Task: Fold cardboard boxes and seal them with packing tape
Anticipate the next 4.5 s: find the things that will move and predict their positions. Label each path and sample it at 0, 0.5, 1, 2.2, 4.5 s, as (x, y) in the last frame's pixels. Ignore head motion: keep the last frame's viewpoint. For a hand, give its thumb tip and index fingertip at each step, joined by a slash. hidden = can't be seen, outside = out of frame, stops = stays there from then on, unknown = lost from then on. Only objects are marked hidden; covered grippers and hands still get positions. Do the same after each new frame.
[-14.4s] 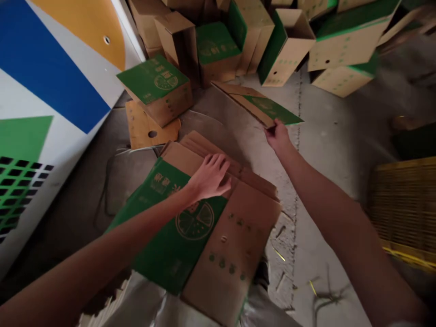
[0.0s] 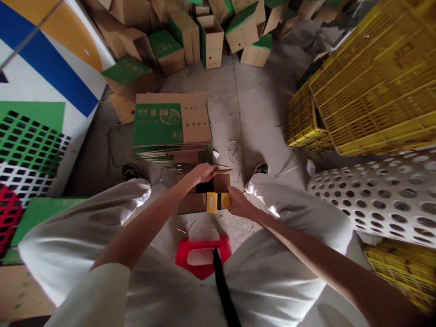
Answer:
yellow packing tape dispenser: (217, 202) (243, 167) (230, 170) (228, 170) (203, 183)
left hand: (211, 174)/(214, 170) (213, 183)/(219, 176) (217, 186)/(219, 182) (190, 182)/(184, 176) (192, 180)/(184, 176)
right hand: (230, 203)/(227, 195) (236, 180)/(239, 168) (231, 181)/(235, 174) (227, 181)/(234, 176) (209, 170)/(216, 183)

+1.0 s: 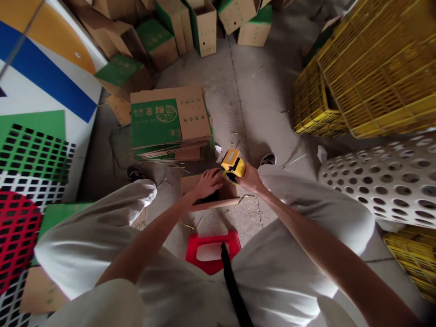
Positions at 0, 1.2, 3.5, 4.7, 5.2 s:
green and brown cardboard box: (209, 191) (208, 185) (210, 185) (210, 185) (199, 186)
yellow packing tape dispenser: (233, 165) (231, 166) (206, 181) (205, 179) (211, 178)
left hand: (220, 183)/(222, 178) (193, 180)/(187, 175) (195, 178)/(187, 175) (194, 179)/(187, 175) (183, 162)/(183, 158)
right hand: (235, 177)/(239, 169) (231, 178)/(238, 171) (210, 168)/(219, 180) (209, 167)/(222, 179) (217, 168)/(227, 179)

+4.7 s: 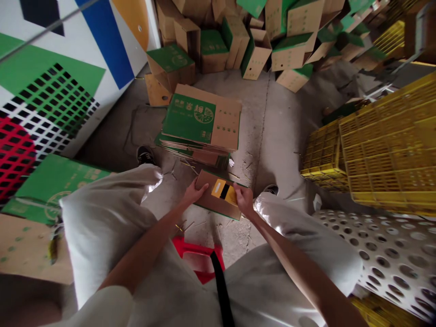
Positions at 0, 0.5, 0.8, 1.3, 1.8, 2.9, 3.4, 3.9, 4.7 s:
left hand: (207, 184)/(199, 177) (209, 167)/(208, 163) (216, 176)/(219, 185) (220, 185)/(219, 187) (215, 185)/(212, 189) (209, 181)/(206, 186) (204, 181)/(200, 186) (200, 180)/(198, 184) (168, 161)/(166, 164)
right hand: (235, 182)/(238, 196) (240, 186)/(242, 198) (241, 185)/(242, 198) (239, 185)/(241, 197) (237, 185)/(238, 197) (235, 183)/(235, 196) (232, 183)/(231, 193) (230, 182)/(230, 192) (233, 185)/(234, 196)

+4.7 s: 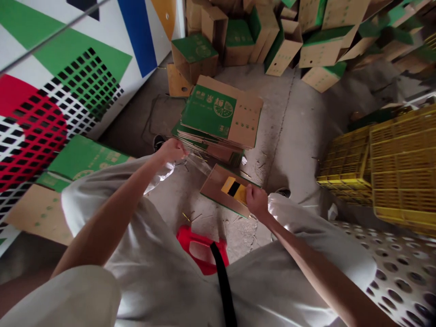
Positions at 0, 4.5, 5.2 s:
left hand: (187, 153)/(184, 156) (223, 166)/(223, 172) (221, 185)/(231, 175)
right hand: (249, 185)/(248, 196) (242, 182)/(240, 191) (242, 182)/(241, 191)

